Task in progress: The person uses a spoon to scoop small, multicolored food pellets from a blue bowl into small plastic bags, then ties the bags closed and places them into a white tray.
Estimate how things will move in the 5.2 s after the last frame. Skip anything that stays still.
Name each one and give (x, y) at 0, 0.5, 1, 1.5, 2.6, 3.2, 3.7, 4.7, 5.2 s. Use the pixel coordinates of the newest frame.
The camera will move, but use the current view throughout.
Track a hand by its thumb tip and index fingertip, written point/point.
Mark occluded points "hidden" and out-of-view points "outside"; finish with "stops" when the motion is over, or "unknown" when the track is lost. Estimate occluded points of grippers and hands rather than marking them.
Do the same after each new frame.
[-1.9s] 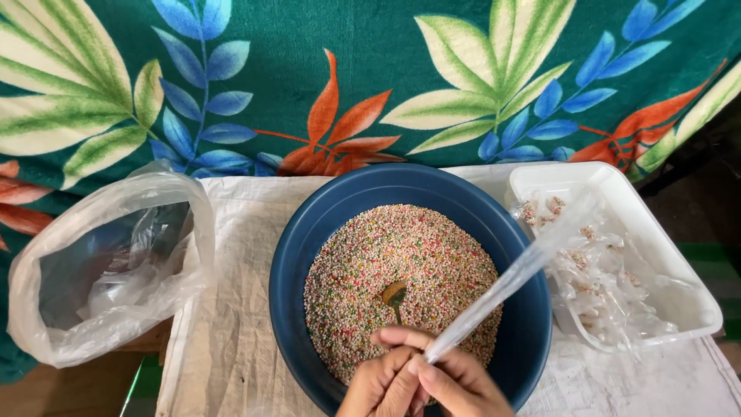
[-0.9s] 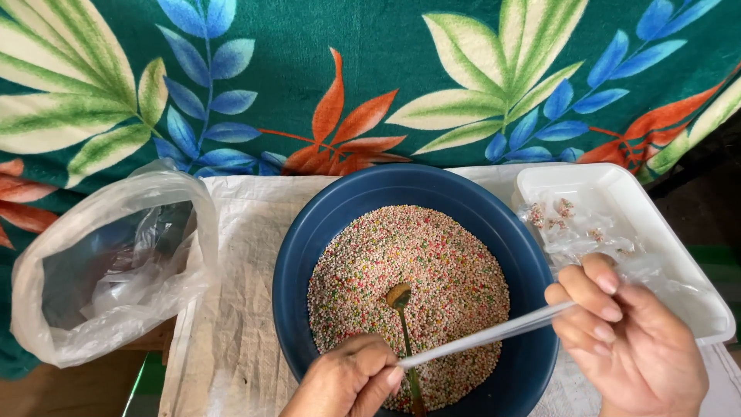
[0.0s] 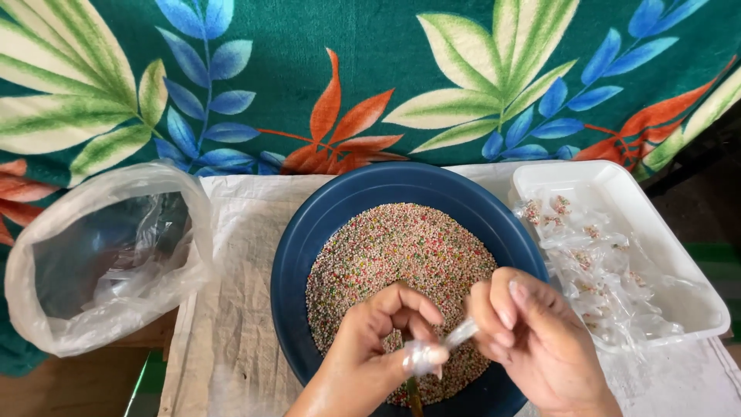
small knotted plastic bag of pellets: (440, 349) (411, 296) (415, 291) (418, 297) (452, 351) (592, 218) (535, 209) (556, 228) (556, 228)
left hand: (451, 353)/(441, 328) (420, 299)/(419, 293) (420, 314)/(425, 311) (429, 315)/(423, 281) (446, 344)/(435, 342) (268, 323)/(254, 293) (105, 316)/(87, 307) (170, 229)/(163, 227) (266, 328)/(268, 317)
right hand: (507, 289)/(509, 327) (410, 330)/(426, 316) (436, 297)/(433, 297) (433, 308)/(430, 310) (482, 357)/(490, 355) (589, 217)/(600, 210) (532, 218)/(517, 193) (444, 387)/(424, 365) (429, 386)/(373, 344)

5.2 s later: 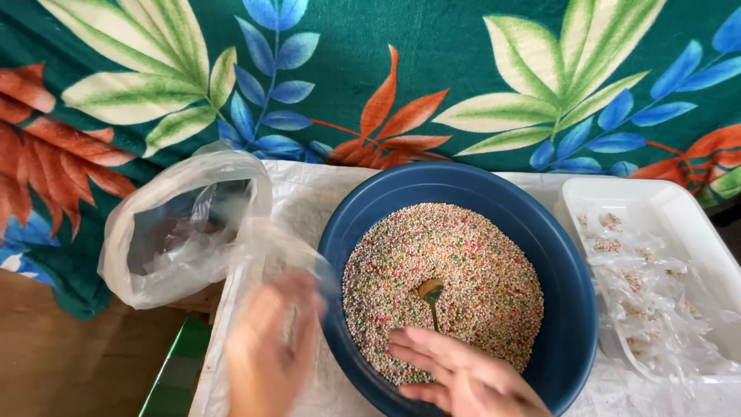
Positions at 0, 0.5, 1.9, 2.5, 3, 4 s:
narrow clear plastic bag: (289, 255) (410, 332) (385, 346) (389, 357) (392, 354) (399, 347)
gold metal spoon: (435, 319) (435, 319) (508, 318) (578, 240) (576, 238) (591, 250)
left hand: (309, 306)/(312, 296) (399, 396)/(379, 351) (409, 303)/(412, 302) (422, 313)/(425, 308) (433, 314)/(421, 311) (436, 306)/(433, 286)
right hand: (464, 382)/(408, 336) (445, 330)/(435, 318) (546, 293)/(530, 293) (642, 218)/(626, 209) (634, 219)/(617, 212) (646, 252)/(597, 262)

